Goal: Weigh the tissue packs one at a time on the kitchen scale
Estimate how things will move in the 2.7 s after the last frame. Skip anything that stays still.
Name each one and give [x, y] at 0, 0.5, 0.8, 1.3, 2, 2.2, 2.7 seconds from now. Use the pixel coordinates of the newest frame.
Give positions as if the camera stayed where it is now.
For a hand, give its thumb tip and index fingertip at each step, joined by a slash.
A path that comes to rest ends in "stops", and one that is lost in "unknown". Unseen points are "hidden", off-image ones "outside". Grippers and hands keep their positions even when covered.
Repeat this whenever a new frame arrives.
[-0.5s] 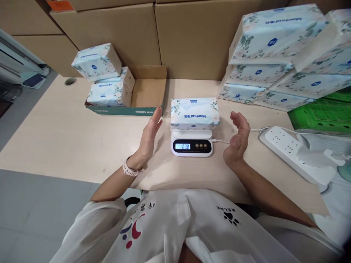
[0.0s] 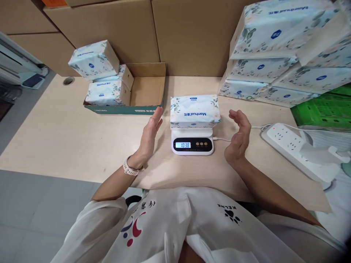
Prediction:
right hand: [236, 135]/[238, 112] [235, 136]/[237, 112] [233, 135]/[235, 113] [231, 136]/[231, 113] [227, 135]/[229, 111] [225, 135]/[226, 111] [219, 136]/[221, 111]

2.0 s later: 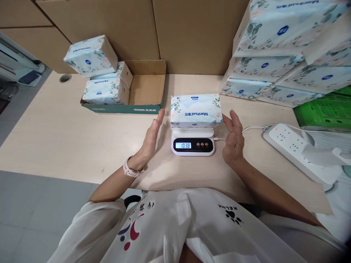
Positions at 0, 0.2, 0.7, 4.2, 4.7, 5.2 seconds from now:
blue floral tissue pack: [91, 56] [91, 56] [91, 56] [194, 98] [198, 108] [198, 108]
right hand: [229, 136]/[231, 112] [227, 136]/[228, 111] [220, 137]/[223, 111] [241, 115]/[216, 91] [240, 131]/[240, 109] [242, 139]/[245, 112]

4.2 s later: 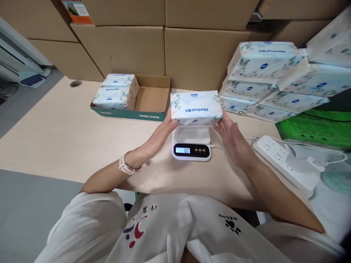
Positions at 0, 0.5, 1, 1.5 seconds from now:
blue floral tissue pack: [196, 108] [198, 117] stops
left hand: [178, 117]/[184, 100] [164, 126]/[167, 112] [159, 125]/[166, 113] [160, 126]/[167, 114]
right hand: [233, 122]/[213, 104] [233, 138]/[232, 120] [235, 145]/[236, 122] [235, 146]/[235, 123]

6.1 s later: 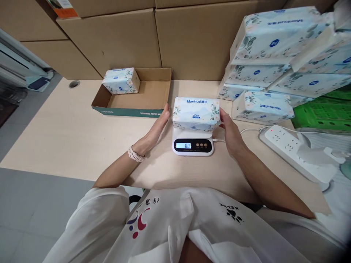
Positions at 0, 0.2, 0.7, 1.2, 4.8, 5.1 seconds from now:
blue floral tissue pack: [196, 113] [283, 90] stops
blue floral tissue pack: [121, 80] [121, 80] [121, 80] [121, 80] [201, 110] [202, 109]
left hand: [167, 110]/[168, 102] [162, 112]/[165, 104] [149, 118]/[164, 109] [150, 118]/[165, 110] [172, 118]/[177, 106] [162, 120]/[169, 108]
right hand: [225, 113]/[214, 104] [232, 114]/[221, 104] [239, 119]/[228, 104] [240, 119]/[227, 105] [227, 125]/[228, 107] [236, 131]/[241, 108]

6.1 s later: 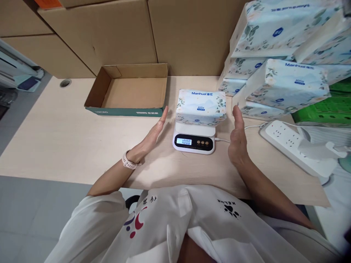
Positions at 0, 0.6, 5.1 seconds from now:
blue floral tissue pack: [280, 27] [280, 27] [200, 109]
right hand: [233, 131]/[236, 107] [234, 130]/[237, 106] [218, 112]/[217, 99]

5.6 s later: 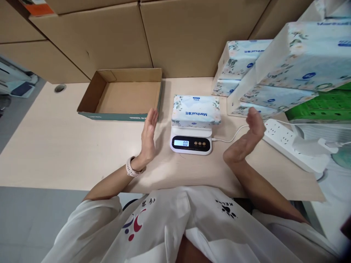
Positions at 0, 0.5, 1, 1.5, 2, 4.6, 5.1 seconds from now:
blue floral tissue pack: [307, 57] [307, 57] [307, 57] [307, 57] [307, 57] hidden [209, 94]
right hand: [241, 142]/[255, 116] [250, 149]/[270, 117] [258, 144]/[275, 109] [255, 146]/[270, 114] [254, 146]/[266, 114] unknown

